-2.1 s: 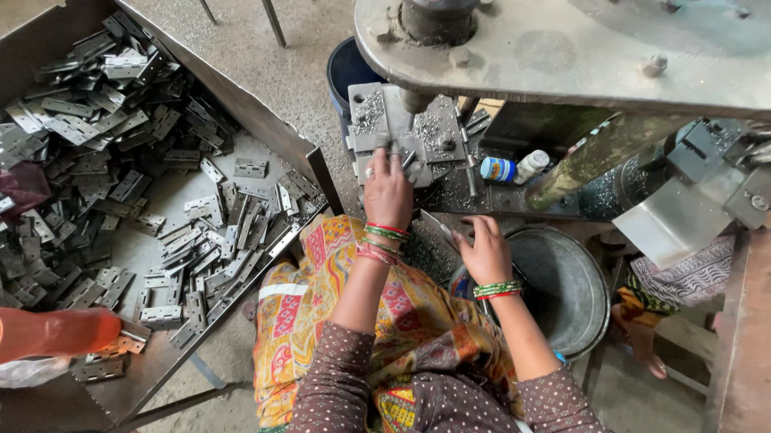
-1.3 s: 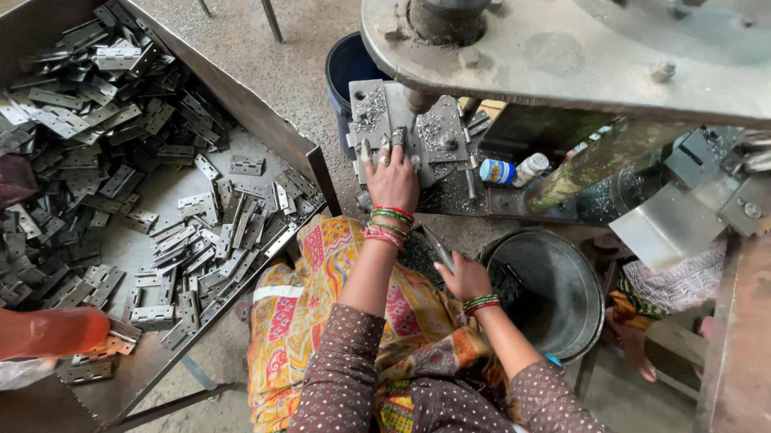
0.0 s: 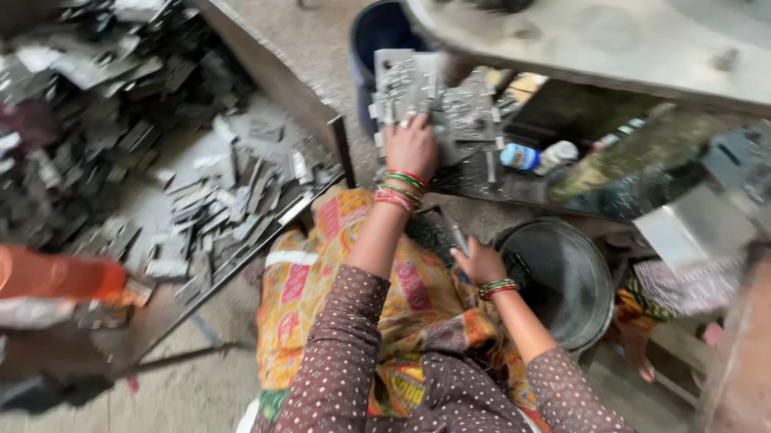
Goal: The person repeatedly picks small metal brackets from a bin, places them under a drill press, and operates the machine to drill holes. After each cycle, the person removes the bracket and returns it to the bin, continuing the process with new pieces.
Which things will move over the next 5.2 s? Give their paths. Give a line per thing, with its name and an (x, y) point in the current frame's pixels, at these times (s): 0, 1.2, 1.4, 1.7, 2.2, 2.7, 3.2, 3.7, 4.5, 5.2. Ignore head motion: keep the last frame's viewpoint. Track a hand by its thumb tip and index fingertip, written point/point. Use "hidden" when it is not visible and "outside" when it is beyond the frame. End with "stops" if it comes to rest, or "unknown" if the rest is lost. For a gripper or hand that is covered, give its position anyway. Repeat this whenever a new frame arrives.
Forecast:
metal lever handle: (459, 238) (478, 221) (474, 219) (467, 224) (462, 219) (456, 236) (455, 236) (457, 226) (465, 218) (463, 218)
small steel hinge: (422, 93) (430, 90) (430, 90) (430, 90) (430, 90) (425, 76) (424, 68) (422, 57) hidden hidden
small steel hinge: hidden (219, 206) (231, 187) (389, 127) (424, 131) (424, 114) (422, 102) (423, 89) (430, 161) (430, 139)
left hand: (427, 138)/(428, 137) (231, 212)/(214, 192) (250, 190)/(223, 181) (373, 147)/(376, 125) (431, 159)/(427, 152) (429, 146)/(428, 144) (427, 128)/(426, 128) (426, 119)/(423, 123) (435, 175)/(440, 161) (437, 166)/(430, 149)
right hand: (448, 248)/(465, 244) (470, 237)/(489, 223) (467, 239)/(485, 223) (459, 238)/(478, 223) (453, 239)/(477, 226) (453, 249)/(467, 246) (453, 248)/(469, 245) (456, 244)/(473, 242) (475, 216)/(490, 207) (467, 220)/(481, 212)

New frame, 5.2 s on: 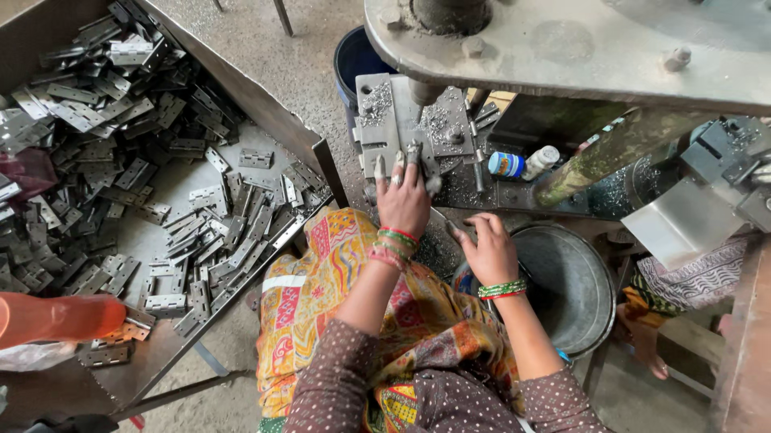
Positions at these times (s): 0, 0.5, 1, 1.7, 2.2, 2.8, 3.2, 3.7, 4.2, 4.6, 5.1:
metal lever handle: (452, 229) (448, 247) (450, 247) (451, 249) (463, 230) (467, 229) (463, 229) (452, 231) (452, 228) (451, 246) (452, 243)
small steel hinge: (412, 155) (405, 134) (404, 118) (405, 110) (408, 109) (408, 109) (408, 109) (408, 109) (408, 109) (402, 98) (401, 87)
small steel hinge: hidden hidden hidden hidden hidden (237, 229) (245, 206) (405, 161) (408, 145) (406, 130) (403, 119)
left hand: (422, 180)/(413, 165) (410, 161)/(408, 156) (411, 145)/(410, 144) (414, 147)/(415, 147) (271, 230)/(251, 216) (257, 231)/(256, 227) (255, 215)/(240, 204) (426, 192)/(406, 171) (420, 171)/(417, 164) (414, 160)/(413, 158) (413, 144)/(411, 143)
right hand: (456, 230)/(469, 221) (441, 258)/(460, 253) (448, 258)/(464, 255) (445, 259)/(464, 259) (458, 247)/(478, 247) (461, 249)/(481, 249) (458, 248)/(479, 247) (450, 251)/(472, 241) (446, 249)/(470, 238) (448, 260)/(463, 257) (451, 259)/(467, 259)

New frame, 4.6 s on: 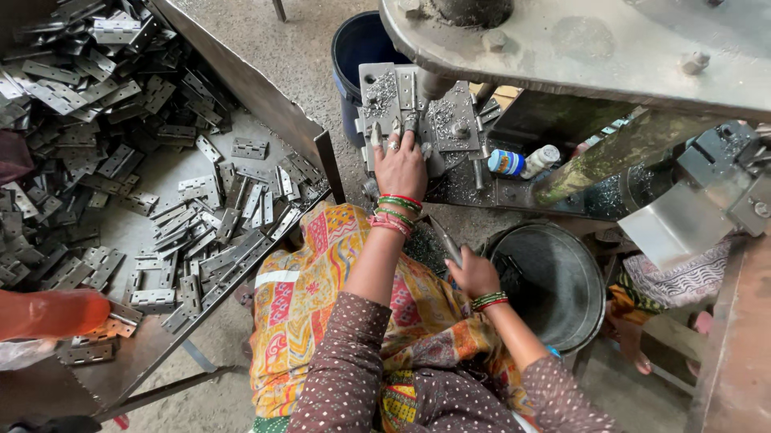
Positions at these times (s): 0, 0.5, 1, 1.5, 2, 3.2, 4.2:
metal lever handle: (448, 243) (449, 240) (450, 233) (452, 228) (451, 226) (446, 237) (447, 244)
small steel hinge: (407, 91) (406, 80) (404, 70) hidden hidden hidden hidden
small steel hinge: (408, 125) (406, 113) (405, 100) (407, 124) (409, 142) (409, 129) (407, 118)
left hand: (416, 156)/(414, 154) (415, 139)/(413, 138) (407, 125)/(409, 128) (412, 152)/(410, 159) (411, 162)/(408, 148) (415, 154)/(412, 146) (415, 144)/(412, 141)
right hand: (446, 258)/(460, 255) (449, 256)/(464, 256) (451, 253)/(468, 252) (452, 236)/(470, 230) (454, 230)/(467, 220) (445, 254)/(462, 250) (444, 257)/(459, 258)

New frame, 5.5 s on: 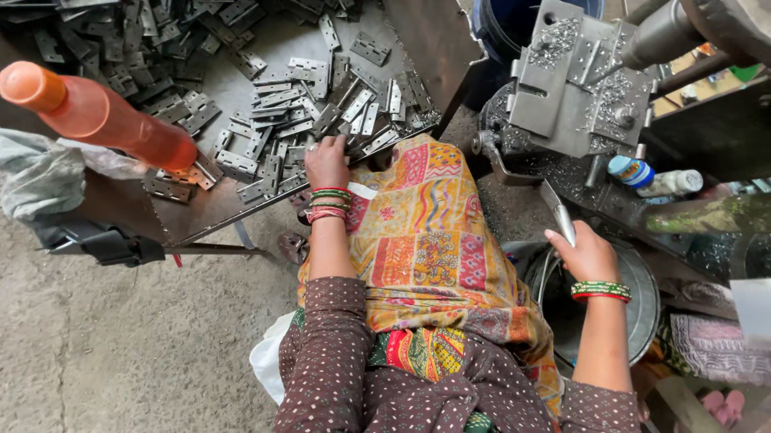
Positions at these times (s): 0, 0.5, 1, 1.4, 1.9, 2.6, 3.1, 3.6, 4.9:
metal lever handle: (560, 216) (549, 218) (547, 212) (531, 221) (540, 217) (535, 216) (550, 211) (551, 209) (554, 215)
small steel hinge: (584, 63) (584, 63) (584, 63) (588, 47) (585, 37) hidden hidden hidden hidden
small steel hinge: (328, 137) (520, 101) (563, 127) (568, 93) (567, 78) (575, 58) (562, 95) (581, 113) (568, 105)
left hand: (344, 153)/(343, 133) (489, 119)/(511, 86) (558, 160)/(549, 148) (553, 126)/(550, 125) (556, 111)/(550, 109) (555, 99)/(550, 102) (549, 135)/(539, 142) (562, 133)/(562, 124) (554, 142)/(556, 124)
right hand: (547, 232)/(565, 240) (536, 230)/(559, 233) (532, 231)/(558, 230) (523, 238)/(540, 240) (527, 234)/(547, 241) (525, 233)/(540, 240) (552, 218)/(571, 214) (556, 214)/(578, 208) (554, 222)/(569, 216)

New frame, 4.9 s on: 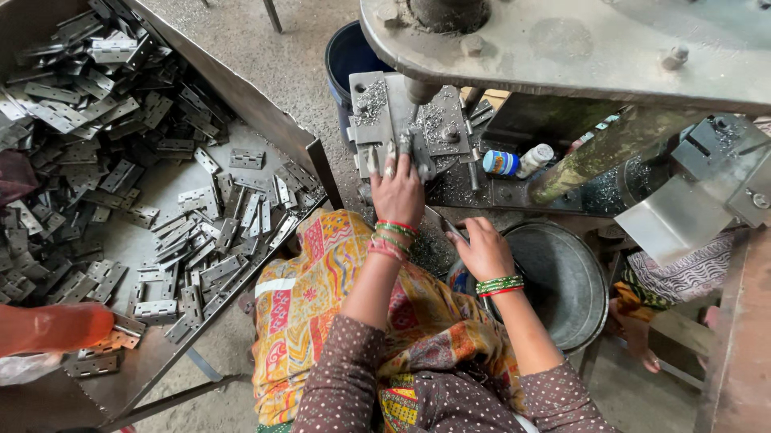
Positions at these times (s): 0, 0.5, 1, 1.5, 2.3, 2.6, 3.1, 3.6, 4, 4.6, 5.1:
metal lever handle: (451, 229) (444, 243) (443, 247) (443, 243) (452, 246) (457, 223) (459, 225) (452, 227) (449, 230) (443, 241) (444, 245)
small steel hinge: (404, 144) (400, 131) (399, 133) (400, 117) (403, 108) (403, 108) (403, 108) (403, 108) (403, 108) (398, 97) (397, 100)
small steel hinge: hidden hidden hidden hidden hidden hidden (246, 225) (353, 156) (408, 160) (401, 133) (399, 135)
left hand: (414, 173)/(409, 159) (407, 159)/(405, 154) (407, 162)/(405, 156) (405, 146)/(403, 145) (399, 163)/(396, 149) (254, 233)/(231, 220) (251, 224)/(247, 214) (354, 184)/(359, 164) (418, 191)/(415, 184) (409, 163)/(409, 162) (410, 166)/(408, 167)
right hand: (453, 235)/(463, 224) (441, 257)/(457, 250) (439, 263)/(457, 258) (441, 259)/(457, 253) (444, 259)/(461, 250) (457, 242)/(477, 237) (457, 246)/(480, 245) (448, 246)/(471, 239) (443, 249)/(465, 235) (444, 256)/(460, 248) (441, 260)/(456, 255)

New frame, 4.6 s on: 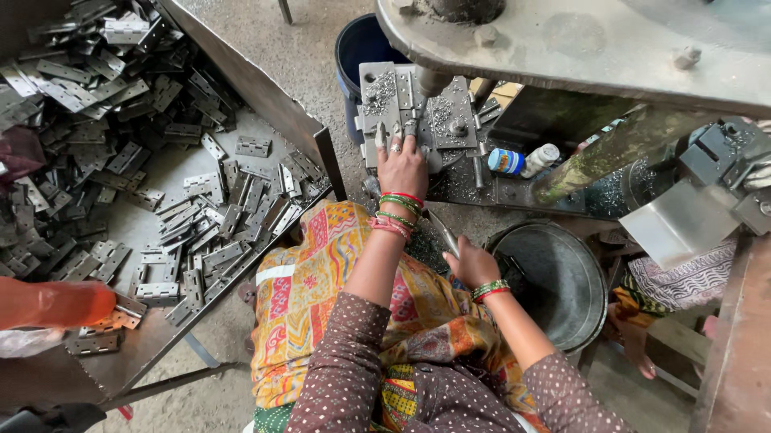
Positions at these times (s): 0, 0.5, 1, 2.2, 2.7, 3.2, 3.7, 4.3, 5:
metal lever handle: (446, 237) (446, 241) (445, 241) (449, 219) (448, 218) (450, 219) (447, 231) (447, 238) (448, 231)
small steel hinge: (407, 90) (406, 93) (404, 73) hidden hidden hidden hidden hidden hidden
small steel hinge: (408, 126) (407, 128) (406, 109) (413, 164) (397, 132) (410, 130) (410, 126) (408, 125) (407, 109)
left hand: (416, 157)/(415, 156) (416, 160)/(414, 161) (412, 140)/(413, 144) (421, 194)/(420, 178) (407, 158)/(410, 137) (419, 161)/(417, 155) (416, 156)/(415, 153) (414, 151)/(413, 148) (413, 146)/(413, 144)
right hand: (445, 252)/(462, 245) (443, 256)/(458, 252) (445, 253)/(460, 250) (453, 219)/(468, 208) (454, 223)/(468, 214) (454, 225)/(467, 219) (445, 250)/(466, 244) stops

